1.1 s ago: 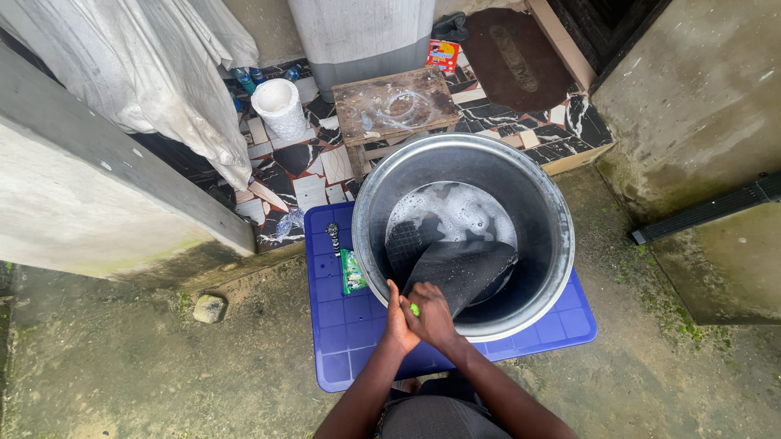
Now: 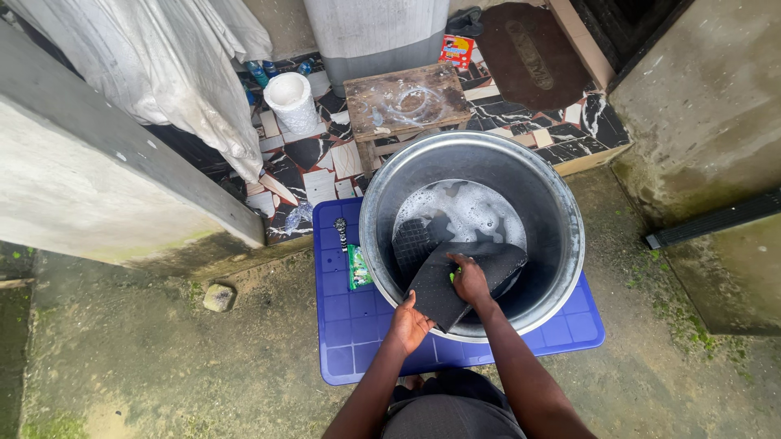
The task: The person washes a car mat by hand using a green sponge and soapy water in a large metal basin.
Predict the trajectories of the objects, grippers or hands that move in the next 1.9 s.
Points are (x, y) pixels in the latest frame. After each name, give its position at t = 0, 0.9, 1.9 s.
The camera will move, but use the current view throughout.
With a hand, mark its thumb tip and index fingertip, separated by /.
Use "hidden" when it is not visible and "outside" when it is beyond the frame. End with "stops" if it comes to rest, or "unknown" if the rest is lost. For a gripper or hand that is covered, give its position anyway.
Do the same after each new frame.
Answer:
green sponge: (454, 277) (435, 289) (435, 289)
left hand: (411, 291)/(427, 290) (410, 291)/(417, 289) (409, 298)/(409, 312)
right hand: (459, 272)/(448, 253) (434, 288)/(418, 267) (434, 289)/(419, 270)

